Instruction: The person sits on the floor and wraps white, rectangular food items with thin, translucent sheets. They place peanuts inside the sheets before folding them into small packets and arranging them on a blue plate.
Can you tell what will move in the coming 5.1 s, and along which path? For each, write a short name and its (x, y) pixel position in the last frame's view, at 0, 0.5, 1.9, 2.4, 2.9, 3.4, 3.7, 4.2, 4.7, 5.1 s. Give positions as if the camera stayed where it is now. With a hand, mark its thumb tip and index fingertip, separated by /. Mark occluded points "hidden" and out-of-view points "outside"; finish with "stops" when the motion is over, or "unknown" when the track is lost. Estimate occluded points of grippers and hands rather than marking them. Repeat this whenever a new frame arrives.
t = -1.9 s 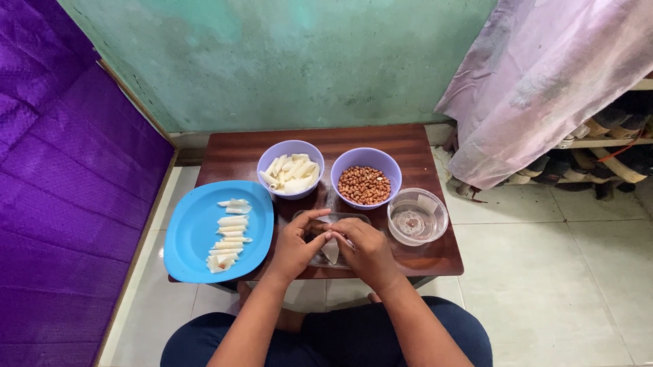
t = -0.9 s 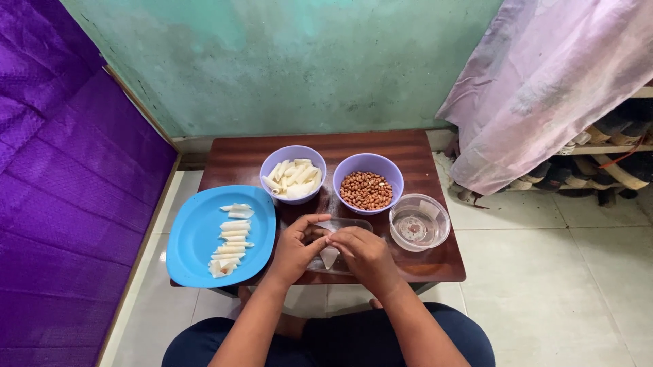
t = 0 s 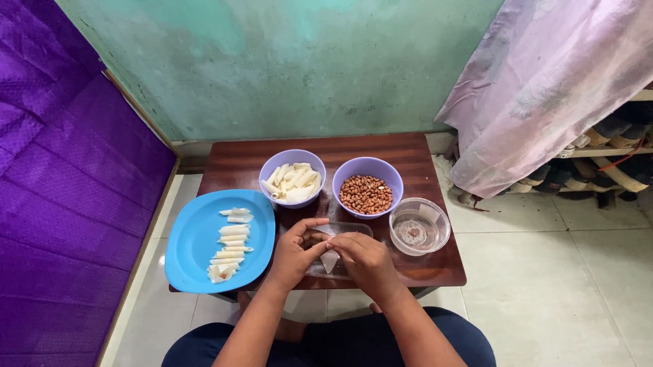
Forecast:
right hand: (335, 244)/(330, 245) (335, 245)/(328, 245) (332, 244)/(328, 242) (331, 246)/(327, 243) (331, 245)/(328, 242) (331, 244)/(328, 241) (333, 243)/(328, 240) (332, 244)/(329, 237) (332, 244)/(328, 236) (334, 243)/(328, 231)

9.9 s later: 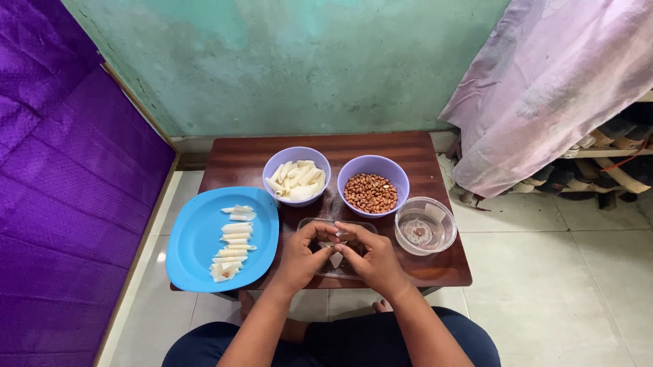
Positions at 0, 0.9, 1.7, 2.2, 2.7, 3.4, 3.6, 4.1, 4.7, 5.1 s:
right hand: (338, 249)/(334, 226) (343, 241)/(341, 226) (341, 241)/(341, 228) (340, 245)/(341, 228) (342, 247)/(339, 230) (345, 249)/(339, 237) (344, 252)/(338, 239) (347, 254)/(340, 232) stops

